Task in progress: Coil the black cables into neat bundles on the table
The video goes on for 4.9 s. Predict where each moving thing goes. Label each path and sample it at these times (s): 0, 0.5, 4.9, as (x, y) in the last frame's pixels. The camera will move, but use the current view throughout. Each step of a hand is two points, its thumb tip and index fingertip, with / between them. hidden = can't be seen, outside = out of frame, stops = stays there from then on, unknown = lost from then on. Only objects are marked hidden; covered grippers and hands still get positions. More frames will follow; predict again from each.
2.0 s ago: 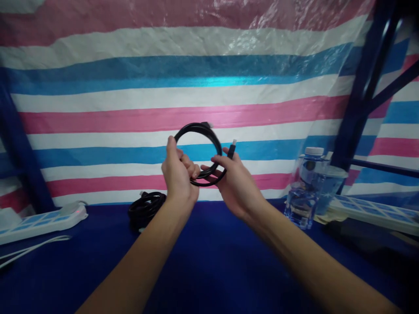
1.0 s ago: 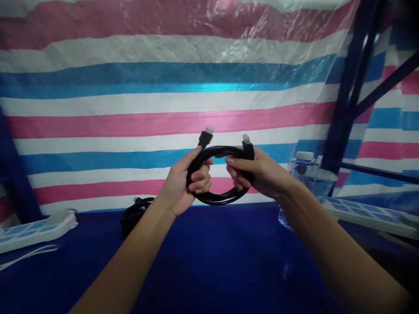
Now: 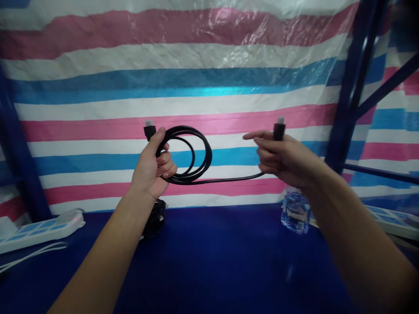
black HDMI cable: (187, 157) (225, 187) (96, 209)
left hand: (165, 125)/(166, 146) (217, 148)/(205, 169) (63, 220)/(69, 213)
right hand: (248, 143)/(242, 140) (231, 143)/(218, 155) unknown

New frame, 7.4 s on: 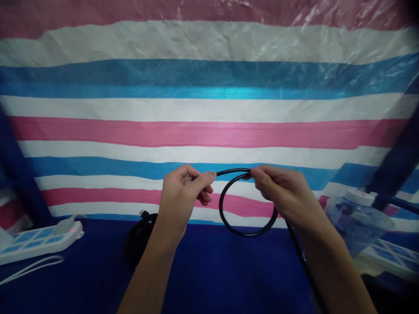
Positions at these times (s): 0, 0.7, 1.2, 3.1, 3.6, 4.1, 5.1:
black HDMI cable: (247, 201) (240, 228) (241, 234) (209, 260) outside (241, 297) (219, 272)
left hand: (216, 170)/(207, 184) (240, 183)/(228, 203) (236, 188)/(230, 218) (262, 195)/(280, 246) outside (258, 198)/(286, 226) (242, 185)/(248, 211)
right hand: (251, 169)/(252, 186) (234, 195)/(236, 205) (230, 198)/(232, 221) unknown

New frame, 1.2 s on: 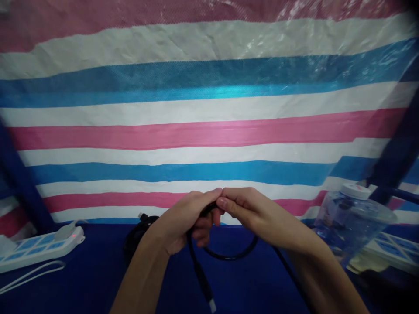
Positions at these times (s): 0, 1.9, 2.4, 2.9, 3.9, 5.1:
black HDMI cable: (226, 235) (191, 264) outside (225, 300) (204, 274) (247, 242)
left hand: (223, 189)/(217, 219) (244, 195)/(258, 247) outside (236, 199)/(267, 225) (226, 186)/(235, 211) (237, 195)/(237, 218)

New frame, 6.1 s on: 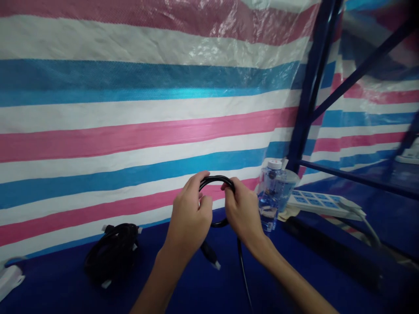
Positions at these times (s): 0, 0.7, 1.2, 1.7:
black HDMI cable: (216, 202) (198, 200) (199, 205) (194, 207)
left hand: (204, 193)/(209, 174) (185, 170)/(176, 195) (184, 167)/(180, 193) (178, 172)/(170, 192)
right hand: (227, 186)/(221, 191) (217, 193)/(214, 192) (214, 184)/(211, 199) (201, 179)/(196, 194)

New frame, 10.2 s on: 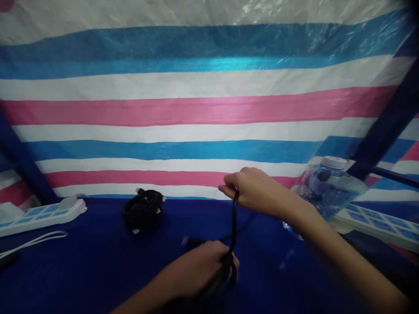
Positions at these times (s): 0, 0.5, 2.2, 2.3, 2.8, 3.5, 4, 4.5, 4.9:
black HDMI cable: (226, 262) (175, 225) (194, 266) (201, 274) (203, 230) (197, 237) (211, 227) (214, 221) (208, 208)
left hand: (235, 265)/(230, 281) (186, 193)/(187, 193) (252, 270)/outside (259, 280)/outside (201, 204)/(199, 216) (194, 189)/(196, 202) (215, 204)/(211, 207) (205, 185)/(201, 207) (198, 183)/(180, 202)
right hand: (226, 187)/(234, 198) (179, 260)/(180, 282) (277, 241)/(280, 251) (279, 242)/(278, 251) (287, 250)/(270, 246) (196, 271)/(206, 245) (226, 191)/(230, 220) (232, 184)/(220, 204) (216, 199)/(213, 196)

